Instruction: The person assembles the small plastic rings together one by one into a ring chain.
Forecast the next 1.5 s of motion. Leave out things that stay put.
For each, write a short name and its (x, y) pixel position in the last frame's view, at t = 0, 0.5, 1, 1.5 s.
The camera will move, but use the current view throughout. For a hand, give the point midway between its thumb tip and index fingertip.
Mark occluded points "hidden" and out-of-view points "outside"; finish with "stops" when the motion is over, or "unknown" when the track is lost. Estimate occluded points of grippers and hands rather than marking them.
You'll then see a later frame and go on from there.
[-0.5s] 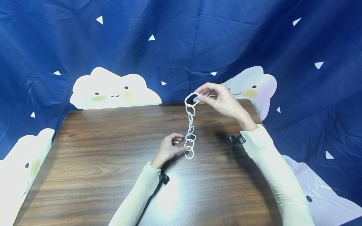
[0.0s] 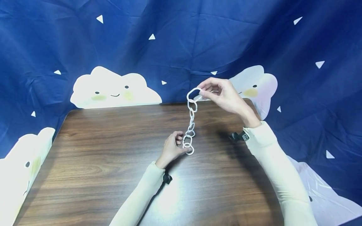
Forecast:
white plastic ring chain: (191, 122) (195, 119) (199, 118) (206, 116)
right hand: (203, 91) (208, 87) (218, 83) (229, 79)

